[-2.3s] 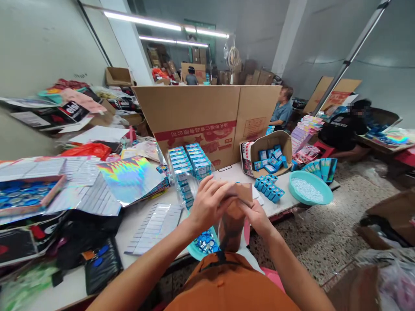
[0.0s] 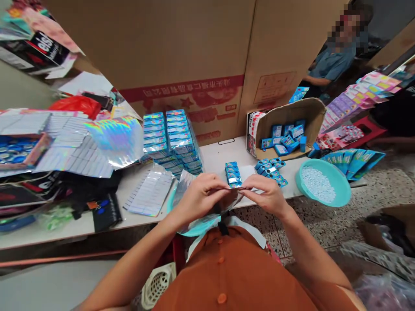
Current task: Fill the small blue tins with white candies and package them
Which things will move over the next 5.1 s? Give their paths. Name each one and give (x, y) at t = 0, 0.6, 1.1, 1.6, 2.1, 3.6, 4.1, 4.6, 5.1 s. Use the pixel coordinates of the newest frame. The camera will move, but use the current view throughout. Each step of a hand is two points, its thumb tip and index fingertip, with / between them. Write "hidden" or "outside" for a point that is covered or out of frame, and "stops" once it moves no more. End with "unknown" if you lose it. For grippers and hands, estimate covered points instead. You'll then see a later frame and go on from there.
holographic sticker sheet: (226, 199) (243, 202) (241, 207) (243, 215) (240, 228) (243, 215) (243, 215) (245, 220) (242, 225)
left hand: (229, 191)/(231, 192) (233, 197)/(236, 188) (230, 201)/(234, 199) (236, 212)/(237, 204) (233, 220)/(236, 219) (223, 214)/(227, 207) (221, 210)/(218, 202) (224, 216)/(221, 217) (247, 214)/(244, 212)
right hand: (243, 193)/(237, 190) (259, 193)/(254, 194) (260, 196)/(258, 195) (256, 212)/(251, 213) (263, 226)/(261, 230) (269, 213)/(266, 215) (273, 206)/(272, 211) (271, 208)/(271, 212) (254, 217)/(248, 207)

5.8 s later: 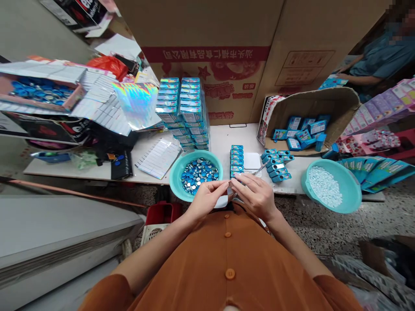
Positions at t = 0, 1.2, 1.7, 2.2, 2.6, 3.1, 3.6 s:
holographic sticker sheet: (227, 195) (194, 173) (189, 168) (192, 177) stops
small holographic sticker strip: hidden (228, 170) (229, 164) (247, 181) (265, 174) (283, 187) (280, 188)
left hand: (231, 184)/(236, 181) (167, 149)/(170, 152) (161, 147)/(163, 149) (174, 157)/(165, 151) (200, 157)/(196, 149) (232, 165)/(247, 166) (237, 164)/(245, 165)
right hand: (238, 191)/(230, 182) (240, 166)/(239, 165) (242, 167)/(240, 165) (253, 185)/(255, 183) (264, 178)/(267, 176) (280, 193)/(285, 190) (276, 193)/(281, 190)

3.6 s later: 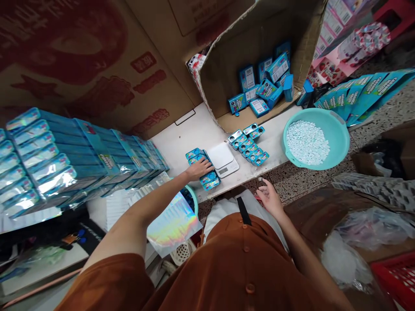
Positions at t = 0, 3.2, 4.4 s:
row of small blue tins: (203, 169) (221, 189) (205, 170)
small holographic sticker strip: (260, 180) hidden (181, 149)
left hand: (204, 174)/(214, 169) (205, 195)/(212, 192) (210, 183)/(217, 181)
right hand: (258, 191)/(262, 180) (227, 178)/(233, 163) (193, 161)/(182, 148)

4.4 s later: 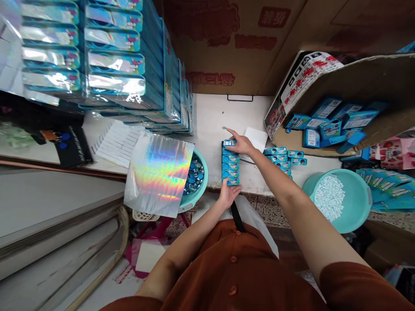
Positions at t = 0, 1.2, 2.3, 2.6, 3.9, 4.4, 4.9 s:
holographic sticker sheet: (160, 174) (160, 174) (160, 174) (160, 174) (167, 175) (150, 191) (151, 203)
small holographic sticker strip: (226, 129) (227, 154) (228, 151) stops
left hand: (229, 178)/(235, 179) (223, 155)/(222, 153) (222, 150)/(220, 150) (221, 150)/(220, 149) (142, 139)/(135, 137) (119, 170)/(126, 176) (122, 199)/(133, 205)
right hand: (228, 148)/(227, 128) (234, 154)/(235, 154) (234, 150)/(238, 149) (234, 150)/(238, 149) (242, 183)/(246, 178) (176, 197)/(176, 184) (141, 197)/(135, 184)

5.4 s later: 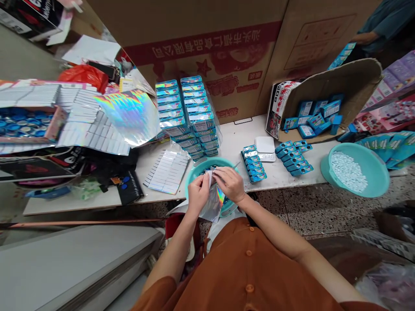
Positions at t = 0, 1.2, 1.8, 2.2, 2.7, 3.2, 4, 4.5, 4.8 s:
holographic sticker sheet: (212, 200) (205, 182) (205, 182) (205, 182) (205, 182) (205, 182) (212, 188) (210, 195) (210, 202)
left hand: (209, 176)/(213, 182) (248, 160)/(246, 161) (244, 160)/(244, 161) (243, 160)/(243, 162) (244, 161)/(244, 162) (252, 162)/(252, 163) (203, 161)/(203, 160) (208, 176)/(204, 164) (211, 180)/(213, 178)
right hand: (216, 178)/(212, 172) (258, 158)/(257, 159) (256, 157)/(255, 158) (255, 157)/(255, 158) (255, 158)/(256, 158) (255, 158)/(259, 154) (241, 170)/(239, 165) (221, 172)/(219, 172) (218, 183)/(217, 186)

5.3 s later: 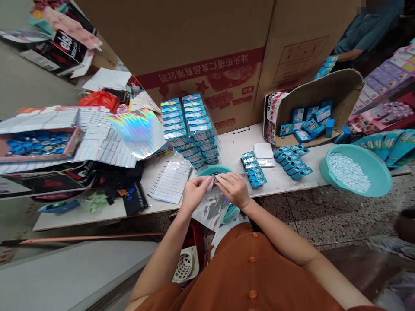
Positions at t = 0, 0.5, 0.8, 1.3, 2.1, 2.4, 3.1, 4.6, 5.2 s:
holographic sticker sheet: (211, 204) (211, 204) (211, 204) (211, 204) (210, 203) (212, 205) (211, 205) (211, 221) (212, 222)
left hand: (212, 179)/(213, 178) (212, 177)/(212, 178) (211, 177)/(212, 177) (209, 176)/(210, 176) (207, 178)/(206, 175) (210, 184)/(214, 180) (212, 186)/(212, 181) (218, 198)/(216, 190) (214, 193)/(215, 188)
right hand: (218, 185)/(213, 177) (218, 185)/(213, 178) (219, 185)/(213, 176) (217, 184)/(210, 176) (216, 183)/(213, 183) (216, 180)/(214, 180) (216, 181)/(213, 181) (218, 193)/(215, 192) (216, 192)/(218, 186)

